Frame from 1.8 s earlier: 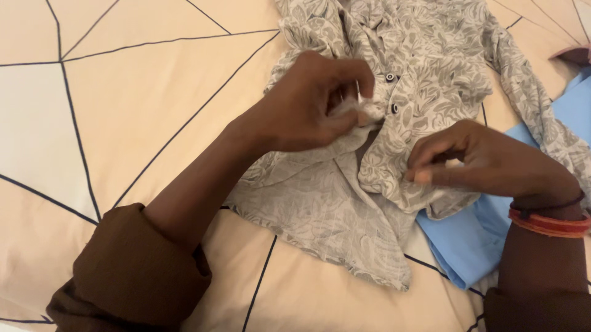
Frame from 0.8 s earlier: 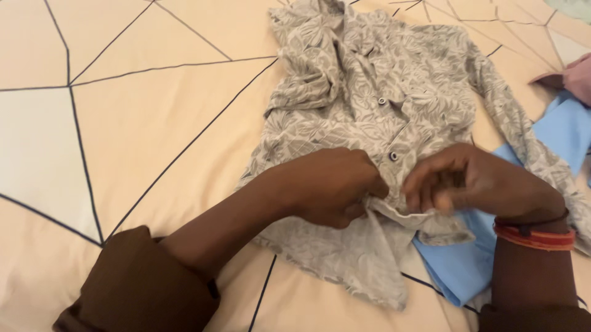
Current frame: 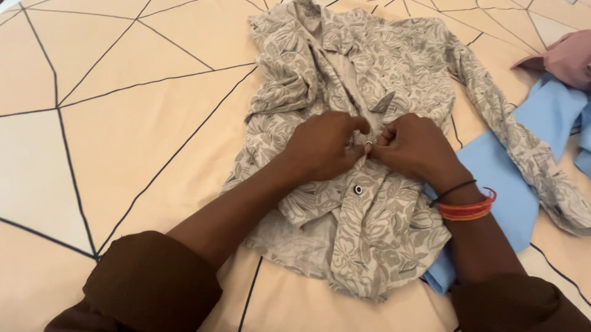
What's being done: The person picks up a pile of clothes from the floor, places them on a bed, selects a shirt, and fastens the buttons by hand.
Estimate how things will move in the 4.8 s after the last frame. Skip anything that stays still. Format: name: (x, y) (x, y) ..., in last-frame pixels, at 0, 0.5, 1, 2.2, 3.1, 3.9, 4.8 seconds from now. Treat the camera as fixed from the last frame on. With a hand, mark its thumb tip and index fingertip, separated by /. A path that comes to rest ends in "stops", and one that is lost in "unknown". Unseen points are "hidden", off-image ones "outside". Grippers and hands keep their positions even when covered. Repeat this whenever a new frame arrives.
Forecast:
left hand: (362, 148)/(362, 133) (362, 154)/(356, 145) (365, 150)/(359, 135) (356, 126)/(354, 127) (358, 121)/(354, 124) (355, 119)/(350, 126) (357, 120)/(358, 121)
right hand: (373, 150)/(389, 156) (387, 135)/(389, 146) (377, 152)/(379, 157) (359, 138)/(362, 144) (368, 120)/(369, 123) (375, 118)/(368, 118) (365, 120)/(363, 123)

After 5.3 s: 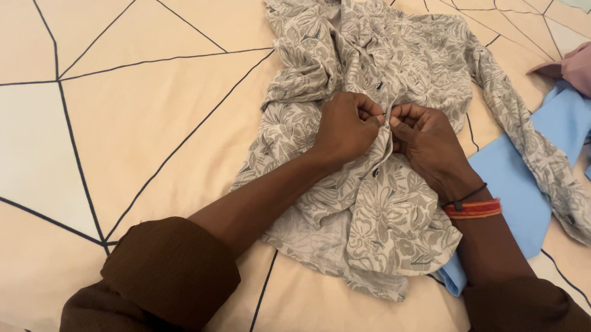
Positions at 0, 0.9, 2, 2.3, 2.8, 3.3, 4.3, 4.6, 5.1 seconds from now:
left hand: (381, 117)/(378, 118) (376, 108)/(374, 115) (374, 115)/(369, 120) (375, 107)/(373, 111) (373, 107)/(369, 111) (379, 101)/(373, 107) (400, 157)/(402, 152) (391, 168)/(396, 154) (396, 153)/(394, 150)
right hand: (390, 119)/(387, 120) (381, 120)/(386, 118) (381, 125)/(384, 124) (384, 120)/(387, 120) (384, 119)/(385, 120) (390, 114)/(389, 115) (402, 115)/(430, 108) (419, 128)/(441, 115) (427, 107)/(434, 118)

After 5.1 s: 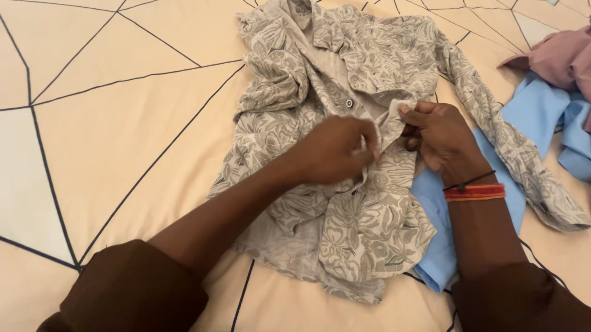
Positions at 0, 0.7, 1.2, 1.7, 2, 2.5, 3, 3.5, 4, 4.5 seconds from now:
left hand: (369, 155)/(367, 152) (348, 119)/(342, 102) (359, 120)/(350, 116) (348, 115)/(339, 113) (355, 98)/(350, 103) (366, 101)/(359, 107) (362, 100)/(359, 105) (365, 102)/(360, 109) (362, 103)/(361, 108) (359, 102)/(357, 105)
right hand: (399, 107)/(406, 119) (387, 107)/(393, 115) (370, 117)/(371, 119) (367, 119)/(369, 120) (368, 117)/(370, 115) (371, 112)/(372, 112) (374, 105)/(375, 108) (374, 110)/(374, 113) (371, 110)/(372, 112) (366, 111)/(368, 111)

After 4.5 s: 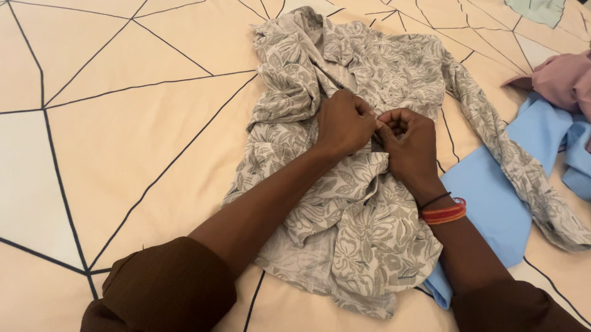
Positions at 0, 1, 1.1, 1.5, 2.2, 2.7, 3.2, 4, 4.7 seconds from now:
left hand: (370, 116)/(368, 118) (372, 115)/(367, 120) (370, 114)/(366, 120) (366, 114)/(364, 121) (385, 124)/(372, 119) (357, 179)/(381, 170) (374, 168)/(383, 161) (337, 150)/(357, 123) (353, 126)/(346, 127)
right hand: (376, 124)/(378, 124) (377, 119)/(379, 121) (376, 119)/(380, 120) (376, 117)/(379, 119) (393, 104)/(382, 117) (404, 124)/(407, 132) (375, 153)/(387, 140) (393, 130)/(396, 126) (366, 136)/(374, 130)

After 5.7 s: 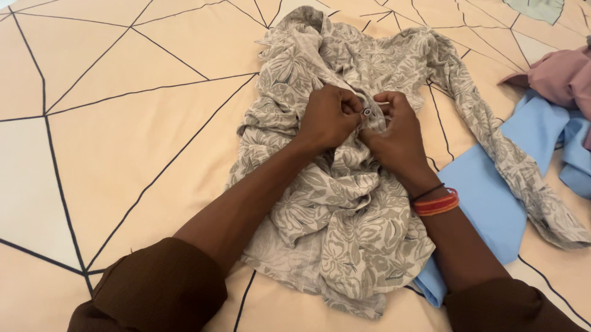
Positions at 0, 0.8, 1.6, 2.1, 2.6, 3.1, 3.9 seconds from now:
right hand: (363, 128)/(379, 99) (382, 120)/(384, 114) (383, 123)/(387, 131) (375, 119)/(375, 120) (376, 113)/(374, 115) (381, 111)/(377, 108) (365, 116)/(364, 121)

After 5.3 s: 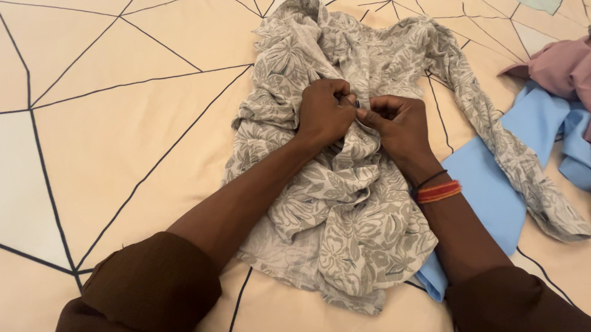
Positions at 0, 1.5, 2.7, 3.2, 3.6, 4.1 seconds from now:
left hand: (351, 99)/(344, 105) (356, 124)/(361, 114) (358, 123)/(342, 122) (370, 131)/(350, 130) (368, 131)/(364, 117) (369, 122)/(371, 115)
right hand: (361, 115)/(365, 109) (380, 110)/(396, 106) (391, 117)/(397, 121) (383, 118)/(385, 126) (378, 120)/(377, 126) (382, 115)/(378, 118)

